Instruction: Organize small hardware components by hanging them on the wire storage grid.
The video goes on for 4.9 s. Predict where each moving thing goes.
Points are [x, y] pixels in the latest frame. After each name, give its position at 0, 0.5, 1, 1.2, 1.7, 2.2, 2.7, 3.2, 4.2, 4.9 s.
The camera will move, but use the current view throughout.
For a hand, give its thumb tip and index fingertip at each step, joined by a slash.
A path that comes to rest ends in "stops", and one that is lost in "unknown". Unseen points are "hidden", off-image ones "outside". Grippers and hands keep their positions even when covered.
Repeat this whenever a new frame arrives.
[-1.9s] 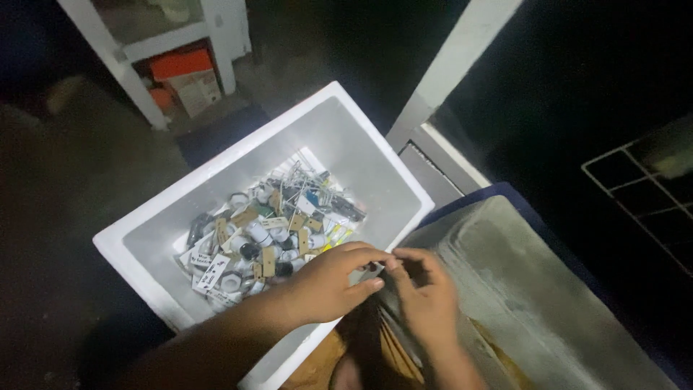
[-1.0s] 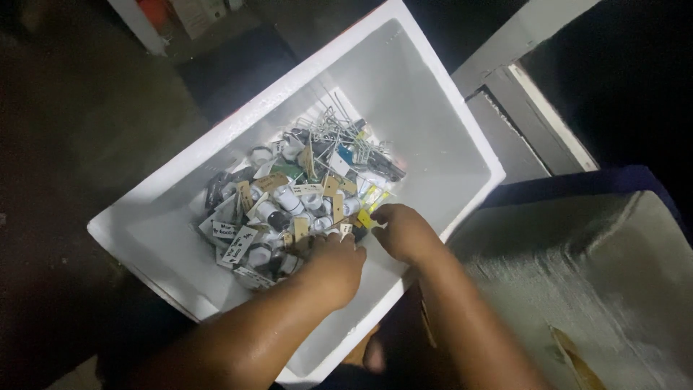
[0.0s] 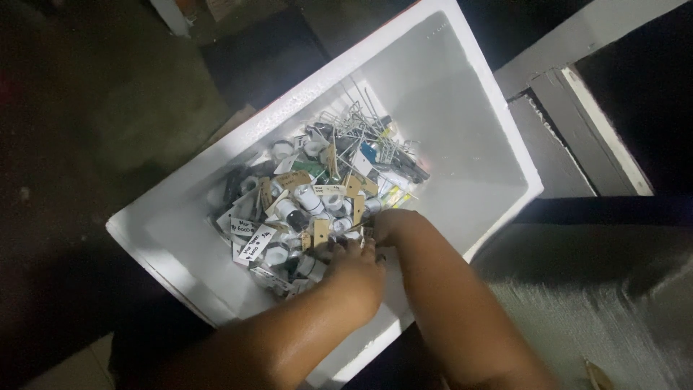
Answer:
clear packet with orange header card: [397, 198] [397, 198] [401, 195] [396, 201] [370, 223] [379, 213] [413, 223] [418, 217] [425, 223] [423, 226]
left hand: [366, 300]/[379, 262] [373, 294]/[380, 259] [363, 303]/[380, 255] [347, 293]/[376, 259] [354, 294]/[376, 258] [368, 244]/[361, 224] [400, 240]/[397, 230] [403, 240]/[414, 232] [411, 252]/[411, 234] [411, 258]/[407, 235]
right hand: [376, 247]/[378, 236] [376, 240]/[379, 233] [403, 222]/[407, 215] [406, 210]/[405, 204] [382, 227]/[380, 217] [396, 217]/[389, 208] [433, 232]/[422, 214] [437, 218]/[443, 195] [441, 222]/[454, 206] [424, 238]/[444, 205]

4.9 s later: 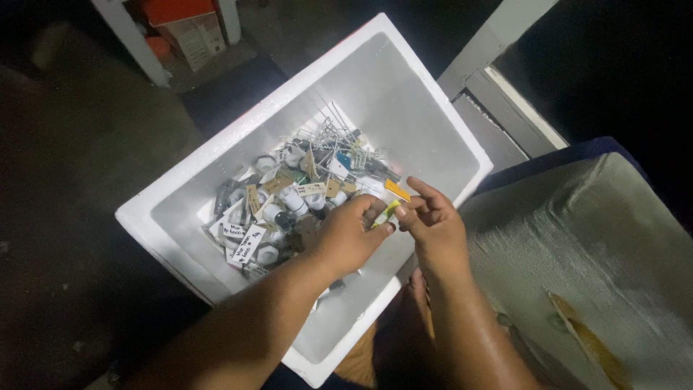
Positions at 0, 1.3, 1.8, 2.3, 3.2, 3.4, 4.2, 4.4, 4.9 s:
clear packet with orange header card: [392, 202] [391, 203] [394, 212] [401, 217] [413, 227] [421, 233] [533, 264] [597, 267] outside
left hand: [385, 227]/[380, 212] [386, 200]/[385, 207] [396, 230]/[394, 217] [395, 234]/[397, 226] [412, 255]/[410, 238] [419, 269]/[412, 255] [539, 331]/[510, 293] [651, 341]/[600, 286] outside
right hand: [393, 209]/[408, 183] [398, 212]/[410, 198] [404, 212]/[422, 192] [414, 218]/[430, 196] [427, 234]/[449, 208] [435, 244]/[459, 217] [588, 302]/[643, 275] [663, 310]/outside outside

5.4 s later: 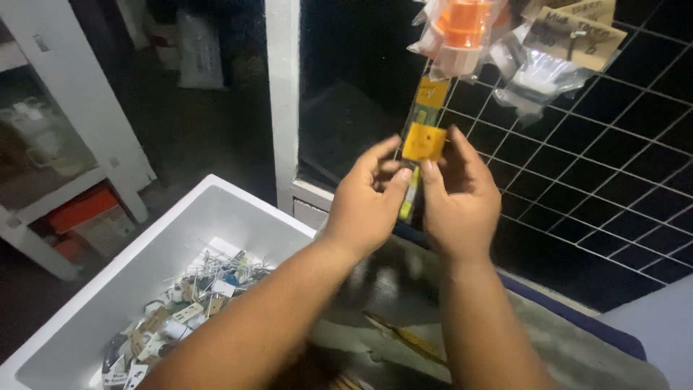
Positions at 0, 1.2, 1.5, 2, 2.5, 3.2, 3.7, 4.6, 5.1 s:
clear packet with orange header card: [418, 165] [434, 116] [433, 115] [432, 128] [432, 128] hidden hidden hidden hidden
clear packet with yellow header card: [240, 324] [240, 324] [240, 324] [240, 324] [240, 324] hidden hidden [234, 324] [221, 308]
left hand: [405, 170]/[397, 142] [411, 184]/[417, 143] [412, 187]/[419, 153] [365, 220]/[368, 193] [216, 319]/[236, 307] [211, 331]/[219, 323] [212, 354]/[211, 353] [211, 351]/[209, 345] [198, 334]/[207, 327]
right hand: [429, 166]/[456, 132] [433, 115]/[454, 90] [434, 120]/[469, 96] [372, 193]/[374, 184] [245, 298]/[251, 302] [238, 310]/[235, 310] [245, 332]/[240, 318] [244, 314]/[240, 314] [239, 308]/[233, 304]

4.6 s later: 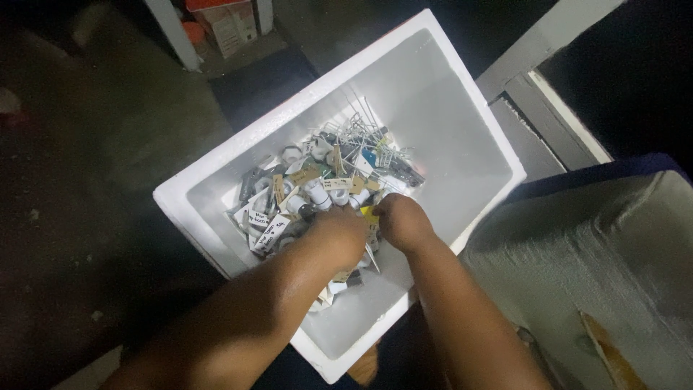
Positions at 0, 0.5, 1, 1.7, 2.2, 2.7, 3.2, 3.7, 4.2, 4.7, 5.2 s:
clear packet with yellow header card: [370, 217] [379, 206] [397, 206] [396, 204] [393, 204] [399, 197] [399, 198] [400, 200] [404, 216] [417, 227] [446, 239]
left hand: [354, 243]/[350, 233] [352, 224]/[358, 217] [378, 226]/[376, 220] [384, 233]/[381, 207] [377, 224]/[377, 207] [380, 212]/[377, 208] [381, 213]/[376, 215] [389, 217]/[381, 199] [390, 210]/[393, 207] [401, 225]/[403, 218] [417, 258]/[422, 242]
right hand: [383, 212]/[376, 208] [391, 210]/[385, 202] [403, 206]/[407, 197] [403, 205]/[413, 183] [401, 210]/[408, 186] [400, 207]/[408, 186] [398, 210]/[407, 188] [402, 210]/[412, 192] [406, 224]/[419, 208] [424, 230]/[449, 200] [452, 244]/[479, 214]

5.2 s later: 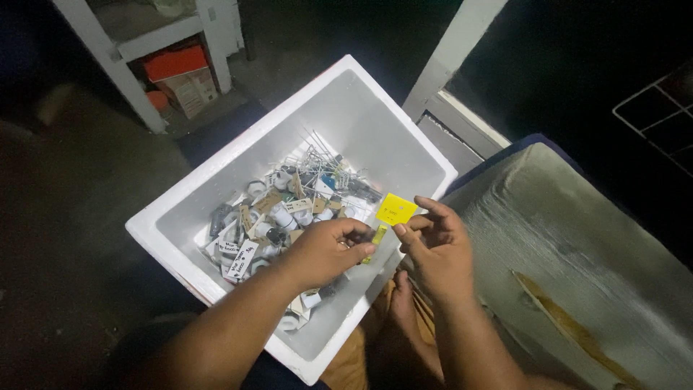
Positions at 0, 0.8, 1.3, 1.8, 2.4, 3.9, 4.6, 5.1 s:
clear packet with yellow header card: [388, 224] [529, 227] outside outside outside outside outside hidden
left hand: [367, 245]/[372, 234] [507, 254]/[499, 238] [632, 265]/[624, 229] outside/[691, 176] outside/[692, 104] outside/[674, 77] [607, 217]/[599, 193] [439, 247]/[441, 225]
right hand: [396, 230]/[415, 203] [536, 230]/[573, 206] outside outside outside outside [601, 193]/[604, 181] [440, 225]/[441, 220]

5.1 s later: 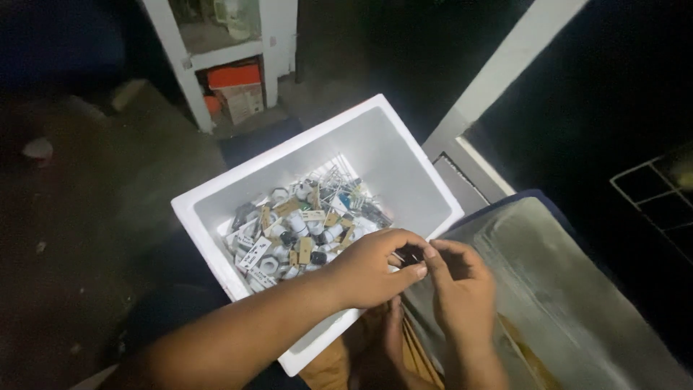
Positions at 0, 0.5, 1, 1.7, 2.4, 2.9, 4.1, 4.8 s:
clear packet with blue header card: [346, 197] [346, 197] [346, 197] [346, 197] [346, 197] [350, 192] [363, 236] [346, 232]
left hand: [421, 267]/[428, 250] [363, 261]/[371, 252] [337, 281]/[341, 268] [334, 298]/[344, 281] [340, 300]/[354, 260] [349, 291]/[350, 256] [353, 242]/[350, 236] [337, 226]/[344, 223]
right hand: [430, 251]/[431, 247] [373, 251]/[373, 250] [367, 252]/[366, 247] [375, 215]/[373, 222] [365, 184]/[367, 188] [358, 172]/[365, 191] [378, 221]/[385, 218] [358, 242]/[366, 230]

